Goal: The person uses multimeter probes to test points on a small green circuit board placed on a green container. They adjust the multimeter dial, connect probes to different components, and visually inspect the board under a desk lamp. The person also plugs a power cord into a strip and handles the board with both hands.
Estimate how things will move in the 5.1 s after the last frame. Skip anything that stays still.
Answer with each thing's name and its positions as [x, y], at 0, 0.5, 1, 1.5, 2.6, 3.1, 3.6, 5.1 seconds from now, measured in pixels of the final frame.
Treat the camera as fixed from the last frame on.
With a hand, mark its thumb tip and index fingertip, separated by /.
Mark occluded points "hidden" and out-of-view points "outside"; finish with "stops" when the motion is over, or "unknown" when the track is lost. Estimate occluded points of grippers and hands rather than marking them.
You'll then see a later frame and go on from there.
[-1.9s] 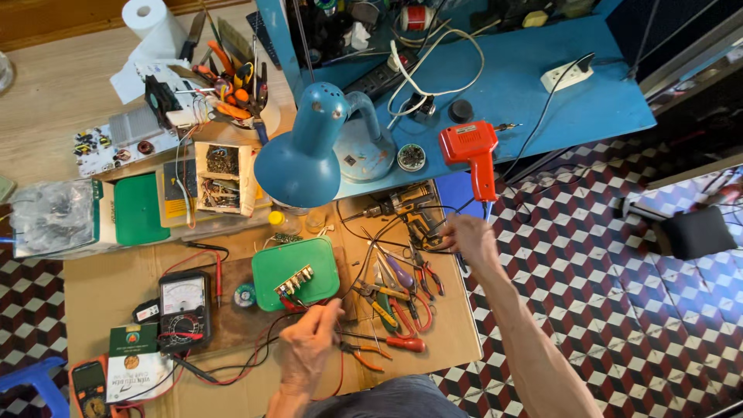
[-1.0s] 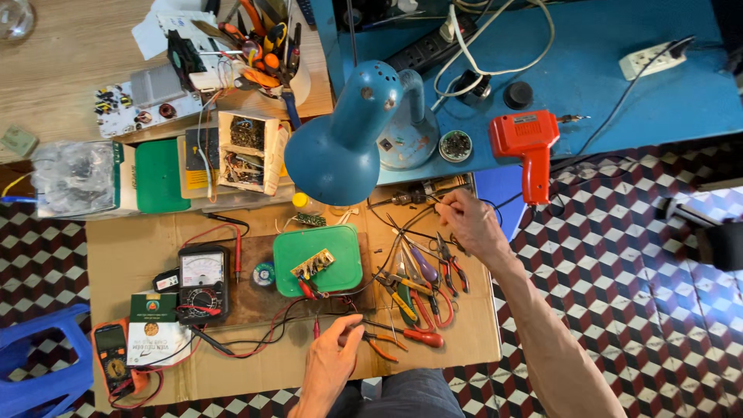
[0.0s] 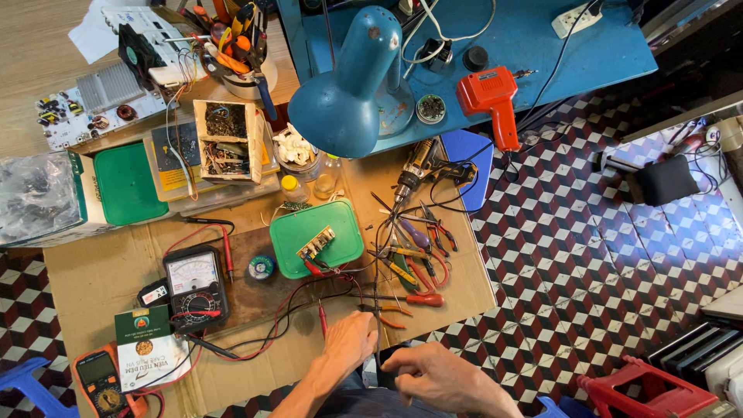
black power cord with plug: [376, 296] [372, 335] [403, 285] [480, 133] [480, 133] [480, 133] [555, 175] [524, 204]
yellow and black power drill: [425, 168] [425, 168] [425, 168] [425, 168] [462, 141] [443, 139] [435, 130] [435, 130]
left hand: [383, 330]/[373, 307] [366, 288]/[366, 267] [399, 257]/[395, 236] [499, 171]/[494, 164] [458, 190]/[453, 190] [463, 190]/[456, 182] [523, 201]/[520, 190] [378, 274]/[389, 293]
right hand: [399, 376]/[383, 371] [412, 330]/[397, 324] [537, 190]/[524, 193] [508, 87]/[499, 86] [489, 117]/[478, 115] [454, 94]/[447, 98] [530, 169]/[503, 184] [551, 148]/[525, 144]

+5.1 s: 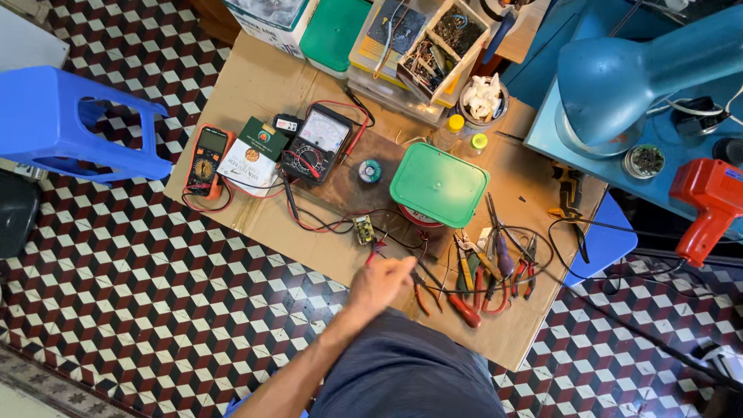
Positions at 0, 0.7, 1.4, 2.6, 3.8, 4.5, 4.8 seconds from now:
small circuit board with clip leads: [363, 230] [363, 230] [344, 235] [450, 175] [460, 162] stops
black power cord with plug: [615, 319] [681, 278] [651, 234] [683, 293] [661, 214] [634, 167] [640, 173]
left hand: [417, 256]/[411, 279] [387, 260]/[377, 288] [362, 241]/[365, 246] [453, 203]/[444, 198] [682, 236]/[706, 247] [643, 239]/[638, 231] [640, 230]/[639, 215]
right hand: [704, 295]/[672, 269] [708, 327]/[671, 305] [650, 283]/[620, 272] [677, 319]/[643, 317] outside outside outside

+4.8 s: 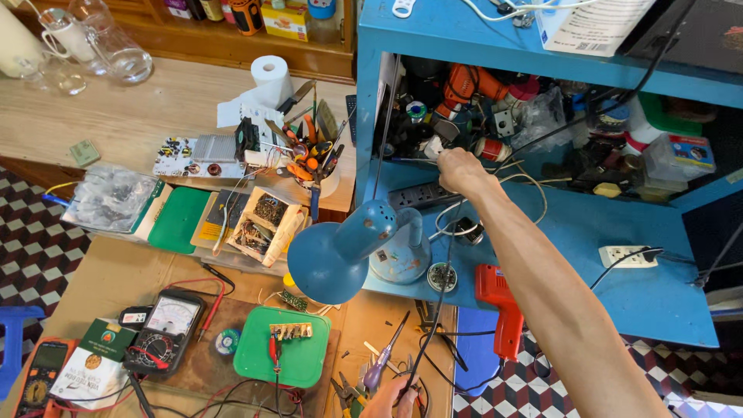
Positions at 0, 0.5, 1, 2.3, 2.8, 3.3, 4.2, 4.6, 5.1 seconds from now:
orange digital multimeter: [44, 374] [44, 374] [44, 374] [44, 374] [44, 374] [44, 374] outside [136, 409] [201, 404]
black power cord with plug: [439, 300] [461, 292] [436, 293] [400, 305] stops
left hand: [424, 371]/[423, 355] [417, 372]/[416, 356] [414, 373]/[414, 353] outside/[377, 392] outside outside outside outside outside
right hand: [442, 176]/[438, 170] [442, 179]/[432, 176] [448, 178]/[450, 186] [417, 203]/[414, 191] unknown

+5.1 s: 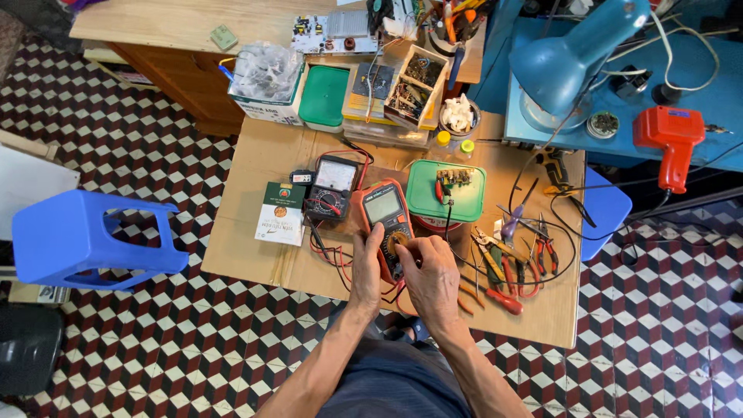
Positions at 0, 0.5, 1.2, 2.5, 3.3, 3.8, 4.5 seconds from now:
orange digital multimeter: [389, 226] [370, 208] [347, 189] [332, 191] [297, 146] [259, 122] [257, 179]
red and black test probes: hidden hidden hidden hidden hidden [314, 219] [323, 201]
black analog multimeter: [331, 189] [331, 189] [331, 189] [331, 189] [331, 189] [331, 189] [352, 204]
left hand: [374, 228]/[378, 220] [345, 192]/[350, 175] [327, 193]/[332, 181] [315, 202]/[323, 194] [259, 135]/[278, 131] [226, 100]/[259, 103] [226, 149]/[267, 161]
right hand: [398, 249]/[408, 249] [363, 220]/[370, 216] [352, 193]/[358, 204] [335, 191]/[343, 201] [329, 210]/[300, 220] [292, 247]/[289, 242] [322, 206]/[325, 204]

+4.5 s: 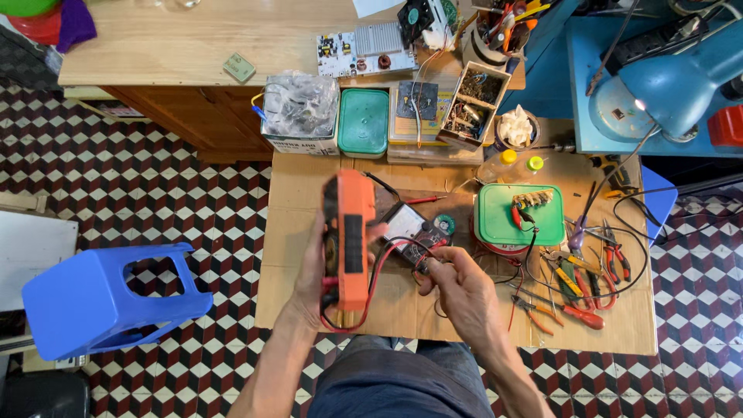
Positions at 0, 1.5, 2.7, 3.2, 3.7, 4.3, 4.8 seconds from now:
orange digital multimeter: [348, 242] [285, 253] [364, 163] [365, 121] [369, 126] stops
red and black test probes: [427, 258] [442, 274] hidden hidden hidden [598, 333] [628, 323]
left hand: [318, 217]/[365, 224] [259, 222]/[309, 219] [359, 125]/[377, 148] [352, 76]/[365, 95] [371, 148]/[355, 154] [612, 320]/[621, 327] [643, 338]/[621, 330]
right hand: [431, 266]/[427, 259] [447, 291]/[449, 284] unknown

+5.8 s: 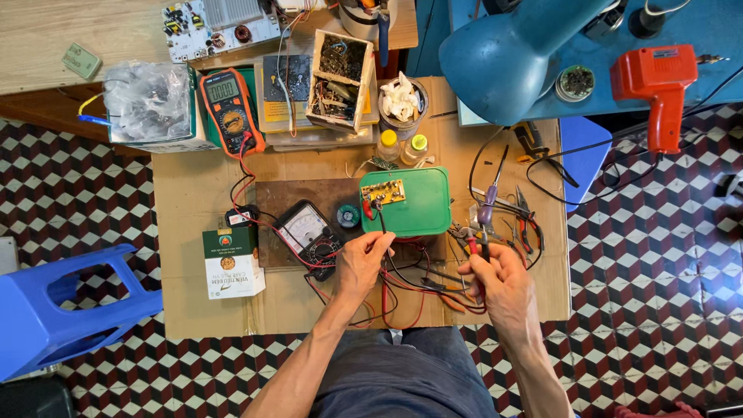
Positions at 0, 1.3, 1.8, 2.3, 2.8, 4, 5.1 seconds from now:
small circuit board with clip leads: [383, 193] [405, 187] [394, 185] [392, 184] [396, 193] [411, 198] [401, 191]
red and black test probes: [479, 251] [447, 206] [448, 212] [435, 188] [440, 210] [455, 214] [443, 213]
left hand: [390, 234]/[393, 242] [389, 228]/[397, 232] [380, 224]/[387, 228] [379, 224]/[385, 227] [374, 228]/[366, 224] [376, 229]/[373, 222] [368, 224]/[365, 217]
right hand: [477, 258]/[472, 254] [444, 208]/[447, 209] [446, 214]/[450, 212] [432, 188]/[432, 184] [439, 214]/[441, 211] [451, 217]/[455, 215] [439, 215]/[442, 211]

